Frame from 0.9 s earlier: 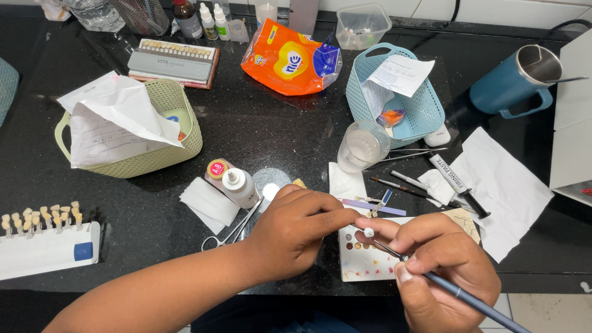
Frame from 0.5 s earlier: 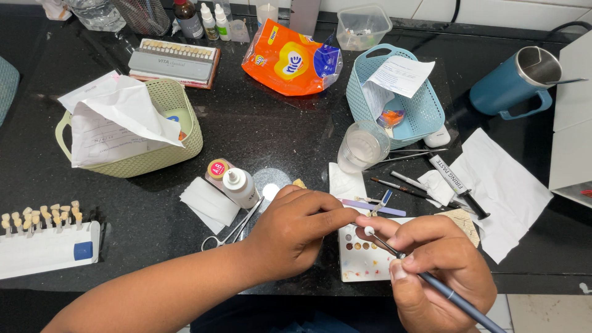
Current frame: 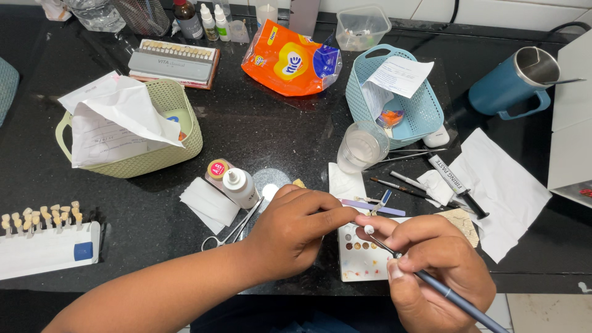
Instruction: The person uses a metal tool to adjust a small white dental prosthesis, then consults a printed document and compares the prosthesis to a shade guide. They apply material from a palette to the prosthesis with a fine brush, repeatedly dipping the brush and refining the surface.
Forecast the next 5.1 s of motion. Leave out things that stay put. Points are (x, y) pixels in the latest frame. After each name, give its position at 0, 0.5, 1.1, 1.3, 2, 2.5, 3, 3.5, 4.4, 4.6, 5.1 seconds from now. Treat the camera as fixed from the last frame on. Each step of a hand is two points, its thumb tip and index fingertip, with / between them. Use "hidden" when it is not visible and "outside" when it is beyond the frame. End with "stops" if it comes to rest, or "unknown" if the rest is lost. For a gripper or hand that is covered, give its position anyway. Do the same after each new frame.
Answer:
fine brush with blue-gray handle: (442, 290) (460, 278) (447, 274) (441, 272) (440, 274) (439, 276) (439, 274) (431, 271) (417, 272) (419, 272) (407, 281)
metal holding forceps with dark grips: (356, 224) (351, 228) (343, 240) (343, 245) (341, 251) (338, 252) (345, 252) (346, 248) stops
small white dental prosthesis: (369, 229) (367, 223) (362, 208) (362, 211) (361, 215) (358, 215) (364, 215) (361, 209) stops
left hand: (321, 230)/(354, 216) (329, 237)/(362, 221) (338, 241)/(362, 237) (335, 244)/(360, 239) (333, 248)/(354, 251) (329, 248)/(346, 263) (334, 251)/(355, 255) (339, 250)/(360, 243) (339, 248)/(357, 233) stops
right hand: (398, 258)/(408, 255) (413, 249)/(420, 247) (399, 242)/(415, 236) (396, 243)/(412, 236) (395, 248)/(412, 237) (392, 248)/(407, 239) (401, 247)/(417, 236) (390, 242)/(408, 234) (378, 242)/(397, 235) (379, 241)/(398, 235) (372, 248)/(387, 240)

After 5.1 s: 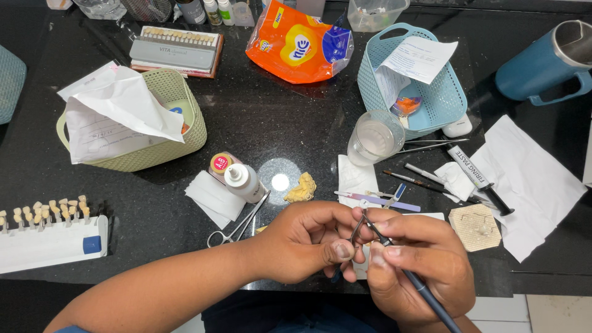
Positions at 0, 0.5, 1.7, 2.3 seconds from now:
fine brush with blue-gray handle: (418, 284) (429, 273) (419, 279) (419, 277)
left hand: (347, 246)/(365, 230) (346, 247)/(367, 234) (352, 244)/(356, 227) (354, 247)/(351, 225)

